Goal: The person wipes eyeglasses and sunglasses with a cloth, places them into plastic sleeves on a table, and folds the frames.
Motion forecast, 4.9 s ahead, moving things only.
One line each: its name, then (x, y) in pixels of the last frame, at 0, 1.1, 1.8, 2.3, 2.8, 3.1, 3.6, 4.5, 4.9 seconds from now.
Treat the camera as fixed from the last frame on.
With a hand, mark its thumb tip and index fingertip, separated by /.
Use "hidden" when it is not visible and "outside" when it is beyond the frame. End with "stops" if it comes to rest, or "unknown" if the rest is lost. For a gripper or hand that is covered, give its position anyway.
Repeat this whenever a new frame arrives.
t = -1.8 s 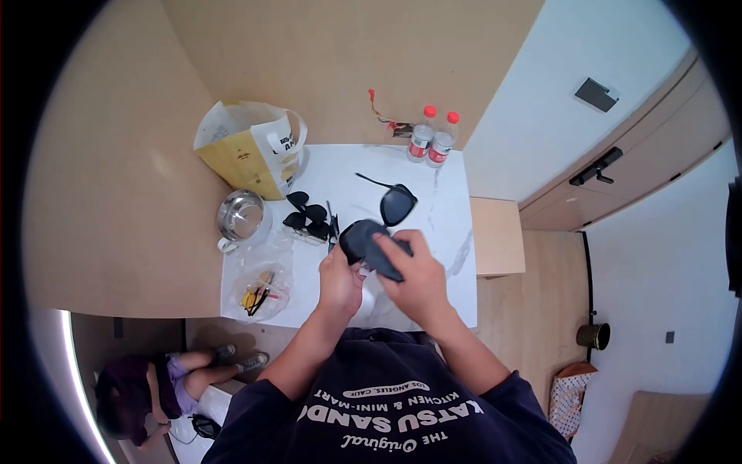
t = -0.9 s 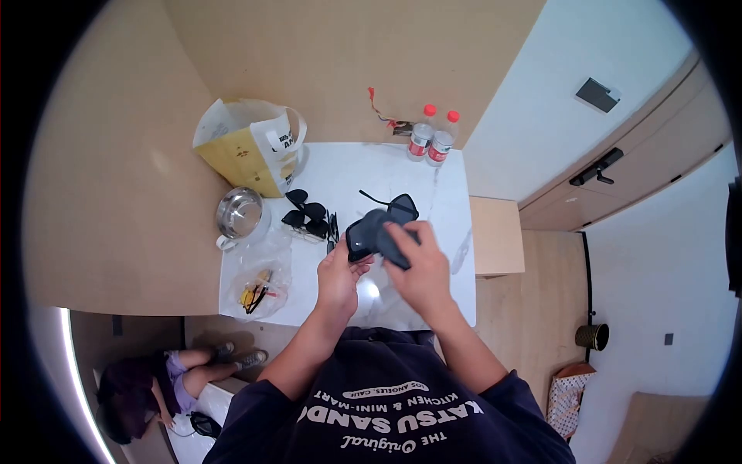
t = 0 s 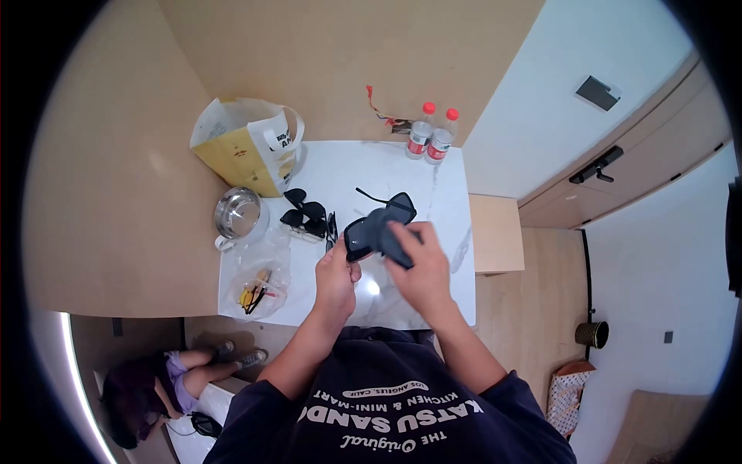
square black sunglasses: (377, 227) (391, 272) (398, 267) (397, 268) (395, 266) stops
gray and purple cloth: (392, 235) (428, 284) stops
left hand: (340, 237)/(358, 244) (337, 245)/(346, 258) (340, 243)/(354, 248) (347, 249)/(353, 249) (353, 253)/(354, 249) stops
right hand: (389, 259)/(392, 226) (445, 239)/(427, 239) (449, 260)/(438, 252) (445, 262)/(437, 254) (440, 262)/(432, 255) (436, 264)/(428, 256) (437, 259)/(428, 246) (433, 258)/(436, 254) (429, 256)/(438, 255)

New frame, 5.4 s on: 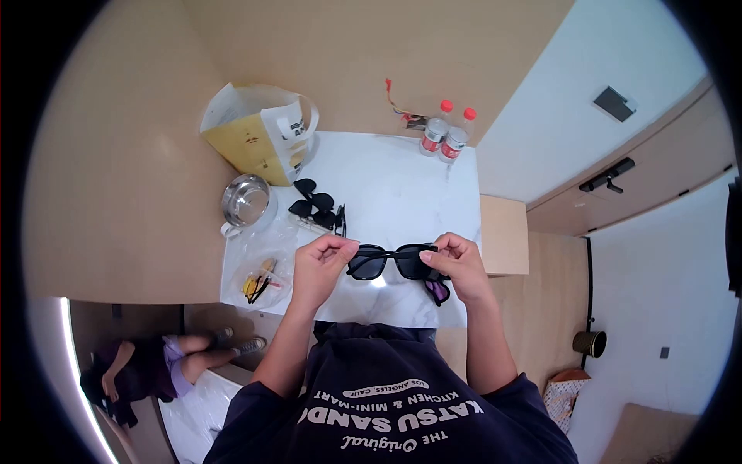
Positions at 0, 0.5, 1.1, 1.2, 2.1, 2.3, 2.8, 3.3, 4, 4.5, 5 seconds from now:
square black sunglasses: (391, 259) (316, 289) (261, 308) (256, 305) (248, 279) (249, 284) (255, 278) stops
round black sunglasses: (340, 220) (340, 220) (340, 220) (340, 220) (340, 220) (340, 220) (340, 220) (339, 223) (370, 254) (363, 267) (382, 293)
left hand: (353, 247)/(352, 246) (302, 300)/(298, 291) (266, 313)/(268, 306) (259, 311)/(264, 302) (235, 298)/(237, 298) (237, 302)/(238, 301) (255, 294)/(244, 291) (345, 235)/(332, 238) (370, 262)/(374, 258) (332, 246)/(353, 241) (357, 282)/(357, 281)
right hand: (423, 254)/(434, 254) (313, 286)/(316, 271) (258, 319)/(250, 311) (252, 315)/(247, 309) (253, 275)/(248, 265) (256, 282)/(247, 268) (331, 283)/(324, 269) (390, 280)/(391, 271) (372, 281)/(373, 278) (390, 282)/(395, 279) (413, 297)/(415, 296)

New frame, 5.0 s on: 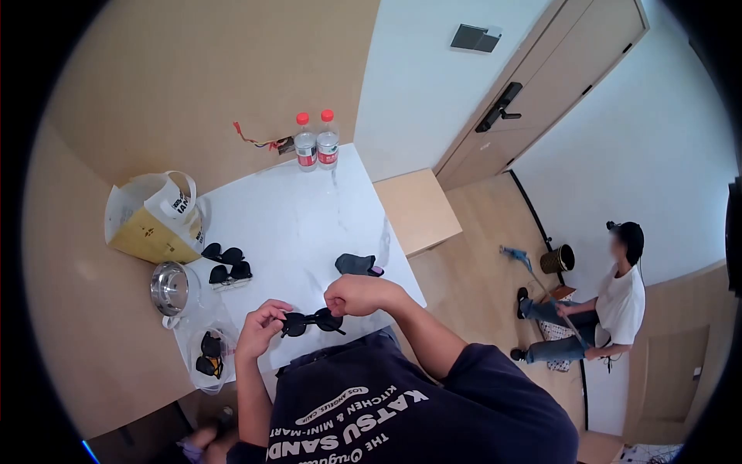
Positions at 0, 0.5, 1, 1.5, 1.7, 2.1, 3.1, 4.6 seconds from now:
round black sunglasses: (312, 321) (311, 318) (301, 318) (292, 317) (290, 314) (290, 305) (296, 288) (259, 281)
gray and purple cloth: (357, 266) (357, 266) (357, 266) (357, 266) (357, 266) (357, 266) (357, 266) (324, 283)
left hand: (283, 323)/(282, 322) (290, 321)/(288, 321) (277, 323)/(280, 324) (247, 324)/(258, 325) (241, 318)/(252, 319) (247, 300)/(255, 303) (256, 291)/(255, 291) (240, 302)/(239, 294)
right hand: (337, 314)/(339, 312) (334, 307)/(339, 302) (326, 304)/(335, 299) (320, 299)/(330, 299) (319, 297)/(328, 297) (315, 302)/(321, 294) (332, 246)/(330, 251) (331, 296)/(320, 272)

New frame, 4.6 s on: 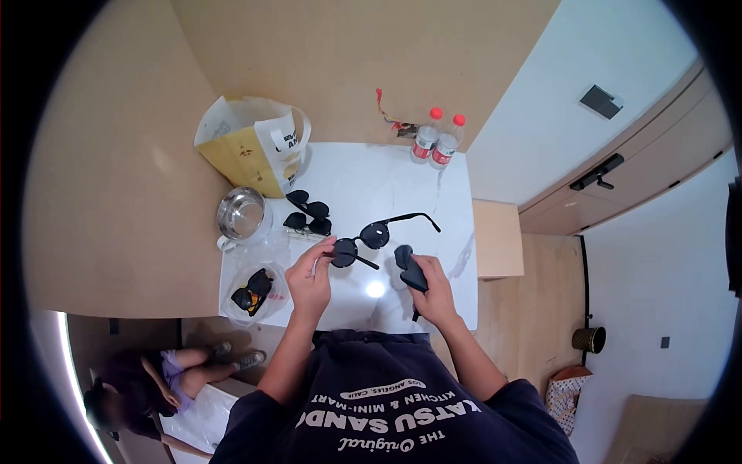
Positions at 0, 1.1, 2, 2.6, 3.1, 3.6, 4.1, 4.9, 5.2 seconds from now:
gray and purple cloth: (410, 269) (397, 250) (383, 257) (381, 253) (377, 257) (386, 254) (379, 251) (382, 253) (393, 248)
left hand: (328, 253)/(331, 246) (320, 255)/(327, 253) (316, 256)/(324, 253) (324, 259)/(330, 256) (317, 258)/(323, 257) (309, 259)/(319, 256) (314, 259)/(323, 255) stops
right hand: (412, 283)/(414, 257) (399, 267)/(400, 232) (385, 275)/(382, 246) (383, 271)/(381, 243) (382, 274)/(378, 246) (388, 270)/(384, 241) (383, 270)/(381, 240) (384, 270)/(382, 240) (392, 264)/(393, 235)

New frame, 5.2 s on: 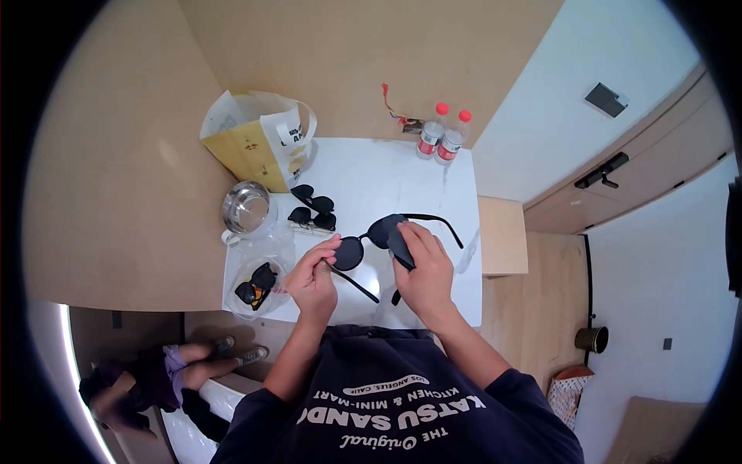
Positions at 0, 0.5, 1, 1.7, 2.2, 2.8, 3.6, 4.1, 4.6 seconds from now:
round black sunglasses: (364, 238) (370, 238) (361, 239) (380, 238) (373, 237) (367, 233) (343, 223) (365, 234) (362, 234)
gray and purple cloth: (399, 241) (392, 248) (389, 252) (367, 263) (361, 267) (371, 261) (386, 263) (387, 232) (375, 241)
left hand: (323, 253)/(331, 249) (329, 248)/(337, 245) (327, 250)/(331, 247) (340, 256)/(344, 251) (338, 257)/(340, 252) (325, 257)/(332, 252) (302, 243)/(314, 239) (325, 247)/(341, 245) (322, 248)/(342, 246)
right hand: (397, 258)/(398, 228) (396, 263)/(396, 234) (395, 267)/(393, 242) (372, 282)/(368, 250) (371, 288)/(361, 258) (374, 282)/(365, 250) (385, 279)/(386, 248) (391, 255)/(385, 225) (392, 256)/(382, 224)

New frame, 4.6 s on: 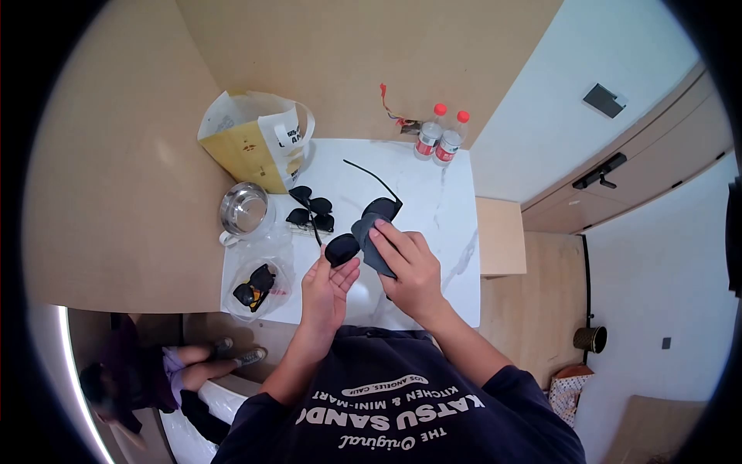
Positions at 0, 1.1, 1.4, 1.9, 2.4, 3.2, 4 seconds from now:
round black sunglasses: (361, 235) (375, 237) (372, 235) (368, 228) (375, 227) (371, 225) (376, 231)
gray and purple cloth: (373, 242) (400, 219) (400, 222) (378, 243) (349, 261) (350, 261) (357, 254)
right hand: (391, 257)/(381, 225) (403, 238)/(401, 205) (400, 243)/(398, 210) (385, 264)/(376, 233) (367, 276)/(351, 250) (371, 277)/(355, 248) (371, 273)/(358, 246)

